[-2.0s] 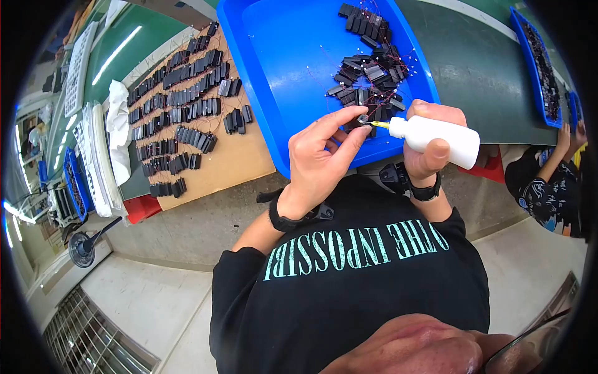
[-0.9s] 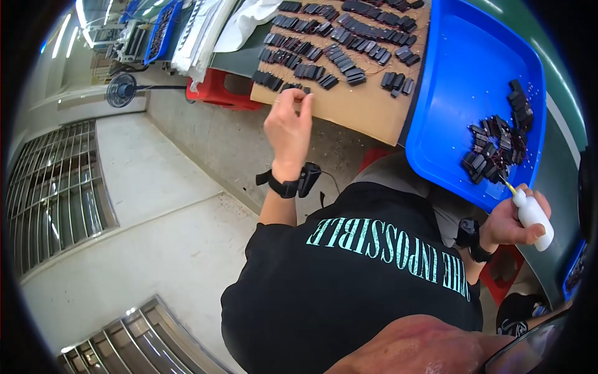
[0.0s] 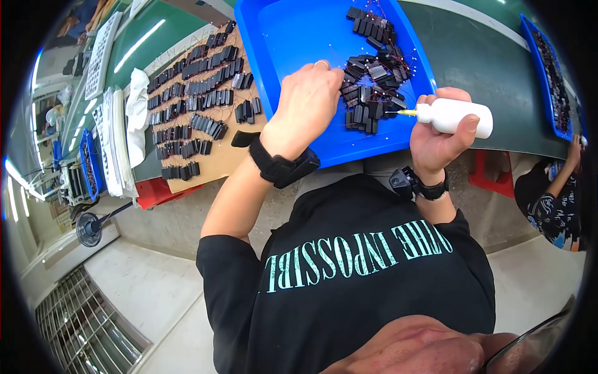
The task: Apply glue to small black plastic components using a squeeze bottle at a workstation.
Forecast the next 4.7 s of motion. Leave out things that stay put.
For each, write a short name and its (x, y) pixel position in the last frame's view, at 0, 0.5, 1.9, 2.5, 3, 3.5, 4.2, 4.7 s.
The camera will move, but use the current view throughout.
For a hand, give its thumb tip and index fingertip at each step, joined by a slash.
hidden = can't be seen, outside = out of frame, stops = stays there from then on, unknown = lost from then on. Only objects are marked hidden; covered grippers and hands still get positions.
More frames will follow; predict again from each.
white squeeze glue bottle: (456, 118) (457, 113) (440, 119) (422, 110) (424, 109) (426, 109) (423, 116) (435, 160)
small black plastic component: hidden (346, 76) (359, 100) (357, 98) (359, 98) (359, 98) (331, 105) (181, 203)
left hand: (335, 91)/(336, 81) (341, 87)/(342, 75) (366, 111)/(369, 95) (363, 107)/(364, 91) (365, 107)/(366, 91) (365, 107)/(366, 91) (341, 116)/(340, 98) (192, 204)/(182, 202)
right hand: (479, 119)/(442, 90) (483, 111)/(440, 83) (459, 133)/(433, 84) (417, 115)/(410, 84) (420, 114)/(411, 83) (420, 110)/(412, 83) (429, 117)/(409, 85) (449, 167)/(414, 121)

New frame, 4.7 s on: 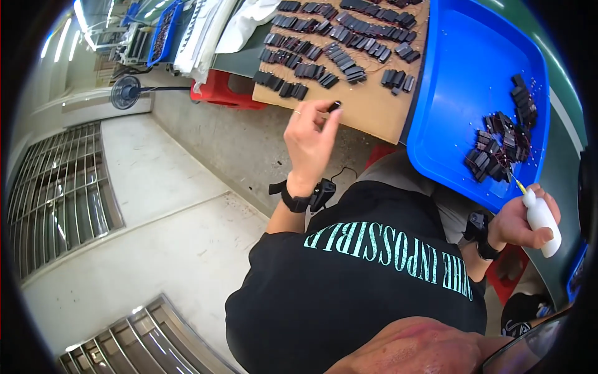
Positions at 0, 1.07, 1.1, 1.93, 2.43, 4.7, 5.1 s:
white squeeze glue bottle: (542, 223) (556, 204) (556, 205) (556, 202) (553, 180) (544, 187) (533, 204)
small black plastic component: (334, 107) (305, 91) stops
small black plastic component: hidden hidden hidden hidden (497, 154) hidden (443, 140)
left hand: (339, 116)/(330, 106) (507, 155)/(504, 147) (506, 156)/(504, 148) (497, 144)/(502, 144) (509, 163)/(517, 149) unknown
right hand: (548, 232)/(543, 192) (565, 218)/(558, 185) (565, 217)/(558, 184) (566, 211)/(557, 180) (567, 184)/(545, 162) (544, 185)/(542, 163) (541, 211)/(534, 177)

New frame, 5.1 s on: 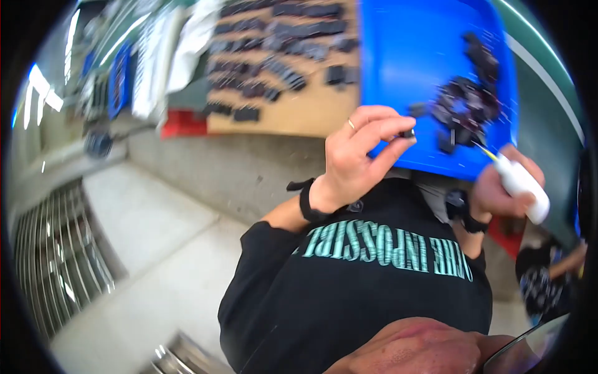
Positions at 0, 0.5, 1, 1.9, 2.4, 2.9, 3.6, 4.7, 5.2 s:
white squeeze glue bottle: (522, 188) (526, 197) (536, 176) (530, 170) (526, 163) (526, 161) (529, 164) (522, 154) (521, 154)
small black plastic component: (407, 134) (281, 106) (290, 106) stops
black plastic component pair: (418, 109) (418, 109) (435, 108) (447, 119) (451, 122) (451, 122) (454, 123) (460, 124) (462, 124)
left hand: (399, 134)/(400, 109) (281, 116)/(270, 113) (453, 119)/(450, 109) (473, 128)/(475, 103) (474, 128)/(476, 104) (469, 127)/(471, 103) stops
right hand: (532, 196)/(520, 155) (534, 206)/(523, 164) (543, 183)/(533, 146) (527, 182)/(525, 138) (521, 167)/(515, 133) (521, 163)/(517, 131) (531, 168)/(525, 135) (520, 157)/(513, 125) (519, 156)/(513, 126)

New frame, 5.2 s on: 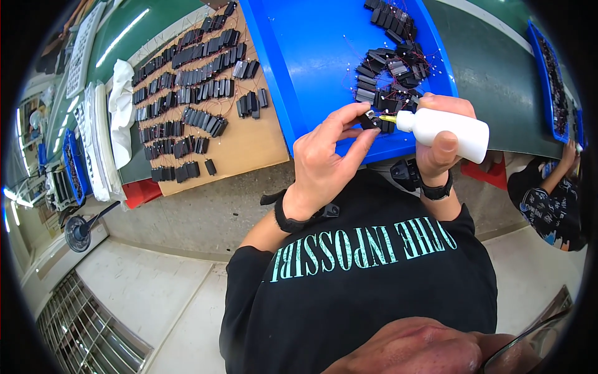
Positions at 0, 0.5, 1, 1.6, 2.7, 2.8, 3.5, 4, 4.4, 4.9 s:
white squeeze glue bottle: (447, 134) (447, 133) (468, 184) (468, 180) (508, 122) (507, 121) (503, 123) stops
black plastic component pair: (370, 119) (371, 119) (295, 151) (210, 170) stops
black plastic component pair: hidden hidden hidden hidden (392, 103) (392, 103) (373, 114) (365, 115) stops
small black plastic component: hidden hidden hidden hidden (393, 92) (393, 92) (373, 88) (356, 85) hidden hidden
small black plastic component: hidden hidden hidden hidden (378, 128) (378, 128) (378, 128) (378, 128) (378, 128) (391, 123)
left hand: (372, 131)/(364, 104) (373, 131)/(365, 104) (265, 197)/(247, 183) (204, 191)/(189, 190) (367, 108)/(372, 95) (375, 113)/(377, 101) (366, 105)/(377, 90) (360, 94)/(362, 78) (352, 107)/(346, 101) (387, 131)/(389, 126)
right hand: (442, 142)/(426, 99) (449, 143)/(430, 98) (481, 196)/(450, 140) (476, 194)/(449, 139) (529, 124)/(494, 99) (528, 122)/(493, 98) (526, 125)/(489, 96) (524, 126)/(486, 96) stops

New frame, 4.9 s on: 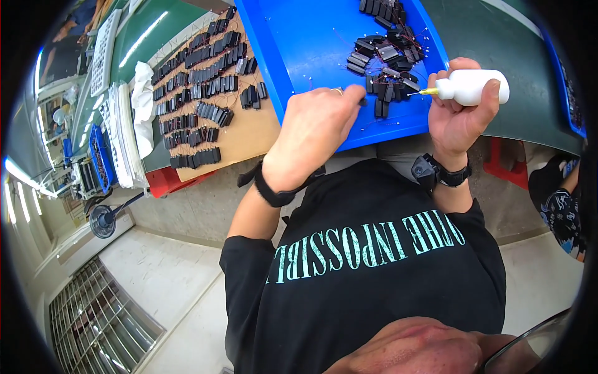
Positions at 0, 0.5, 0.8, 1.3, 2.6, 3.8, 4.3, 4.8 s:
white squeeze glue bottle: (474, 87) (471, 88) (471, 88) (469, 90) (420, 94) (423, 89) (429, 94) (421, 89)
black plastic component pair: (333, 95) (333, 95) (337, 87) (356, 79) stops
small black plastic component: (362, 101) hidden hidden hidden (343, 94) (348, 95) (344, 94) (352, 98)
left hand: (351, 107)/(353, 102) (317, 120)/(325, 109) (321, 112)/(326, 106) (340, 117)/(316, 126) (346, 100)/(329, 79) (351, 98)/(333, 76) (341, 96)/(326, 75) (347, 100)/(333, 78)
right hand: (501, 85)/(452, 59) (499, 84)/(448, 60) (498, 82)/(447, 60) (497, 85)/(446, 63) (423, 113)/(404, 65) (418, 99)/(402, 61) (433, 118)/(407, 66) (412, 107)/(406, 56)

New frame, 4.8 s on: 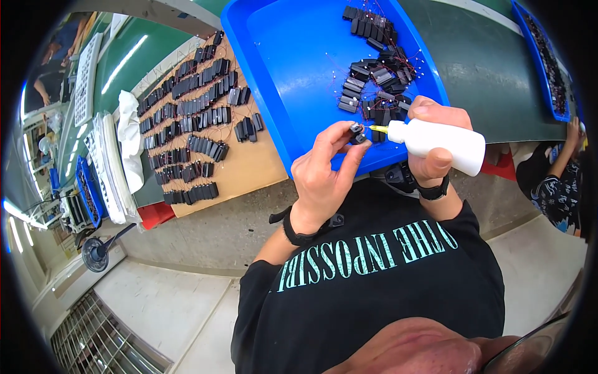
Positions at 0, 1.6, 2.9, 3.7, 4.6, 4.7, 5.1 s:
white squeeze glue bottle: (440, 144) (442, 143) (434, 197) (440, 191) (453, 158) (465, 162) (470, 147)
small black plastic component: (356, 129) (358, 133) (204, 217) hidden (216, 200) stops
small black plastic component: (360, 138) (360, 141) (210, 215) hidden (221, 198) stops
left hand: (358, 143)/(345, 123) (363, 148)/(347, 126) (210, 227)/(199, 236) (204, 184)/(182, 177) (251, 144)/(241, 130) (245, 144)/(233, 129) (344, 133)/(360, 112)
right hand: (437, 167)/(421, 104) (445, 154)/(424, 106) (450, 207)/(413, 156) (452, 201)/(422, 145) (467, 166)/(435, 123) (483, 172)/(447, 127) (498, 151)/(455, 114)

